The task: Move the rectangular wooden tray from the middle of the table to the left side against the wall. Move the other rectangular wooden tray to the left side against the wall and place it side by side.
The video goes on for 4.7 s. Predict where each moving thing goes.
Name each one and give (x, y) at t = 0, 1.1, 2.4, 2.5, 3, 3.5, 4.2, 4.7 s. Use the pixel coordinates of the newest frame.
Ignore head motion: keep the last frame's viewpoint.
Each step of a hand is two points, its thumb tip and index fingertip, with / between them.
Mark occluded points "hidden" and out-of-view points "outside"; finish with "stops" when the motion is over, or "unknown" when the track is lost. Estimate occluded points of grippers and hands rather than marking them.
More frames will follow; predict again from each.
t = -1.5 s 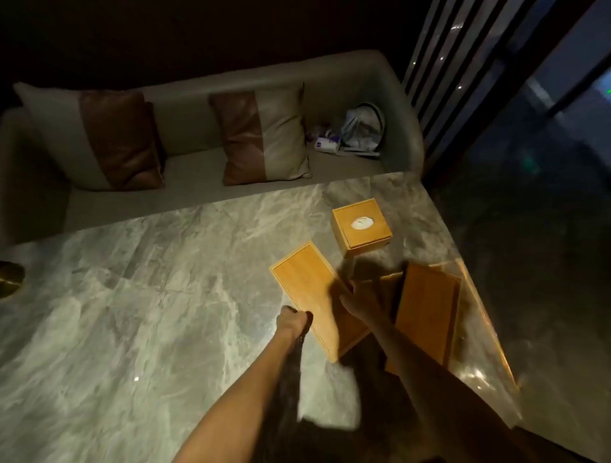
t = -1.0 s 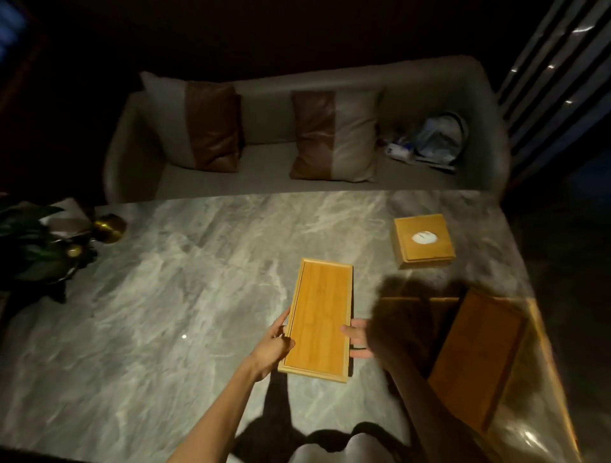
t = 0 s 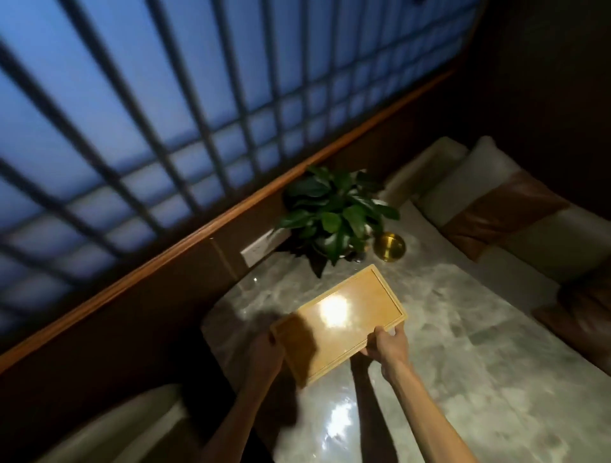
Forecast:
rectangular wooden tray: (338, 325) (283, 297) (279, 279) stops
left hand: (276, 341)/(278, 342) (242, 317)/(240, 311) (262, 317)/(261, 297) (258, 309)/(255, 297) (394, 354)/(401, 346) outside outside outside
right hand: (377, 333)/(386, 313) (314, 273)/(313, 275) (289, 308)/(289, 280) (288, 299)/(293, 284) (493, 417)/(476, 410) outside unknown

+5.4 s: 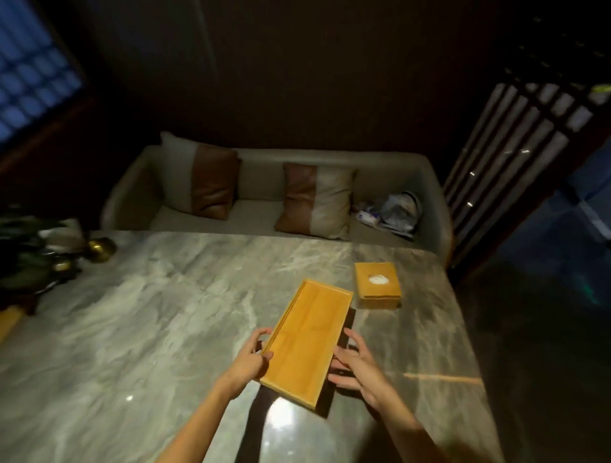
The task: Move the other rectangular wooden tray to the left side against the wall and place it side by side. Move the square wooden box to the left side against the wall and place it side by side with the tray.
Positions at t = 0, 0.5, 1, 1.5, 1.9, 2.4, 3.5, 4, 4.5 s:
rectangular wooden tray: (307, 341) (103, 337) (6, 397) (29, 360) (40, 360) (42, 346) (41, 346) (40, 340) (40, 340)
left hand: (268, 357)/(275, 335) (37, 379)/(39, 354) outside outside outside outside outside outside (99, 334)/(113, 333)
right hand: (328, 349)/(342, 332) (114, 331)/(139, 300) (30, 386)/(57, 355) (35, 361)/(59, 337) (45, 363)/(65, 342) (48, 347)/(65, 332) (4, 394)/(22, 365) (9, 332)/outside (187, 372)/(202, 364)

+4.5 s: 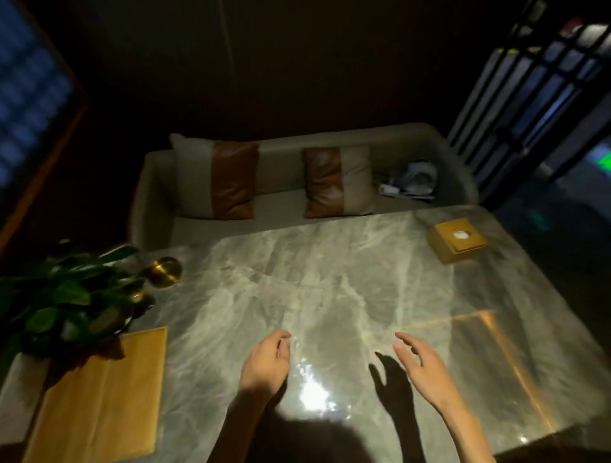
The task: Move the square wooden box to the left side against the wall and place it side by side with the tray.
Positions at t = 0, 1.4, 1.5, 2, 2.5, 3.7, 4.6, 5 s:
square wooden tissue box: (457, 240) (460, 236) (460, 236) (431, 240) (315, 334) outside outside outside
left hand: (286, 341)/(290, 337) (466, 244)/(447, 241) (465, 244)/(449, 238) (435, 245)/(422, 236) (313, 352)/(293, 336) outside outside outside
right hand: (394, 347)/(392, 339) (476, 237)/(474, 235) (474, 238)/(472, 234) (448, 239)/(442, 234) (339, 338)/(326, 318) outside outside outside

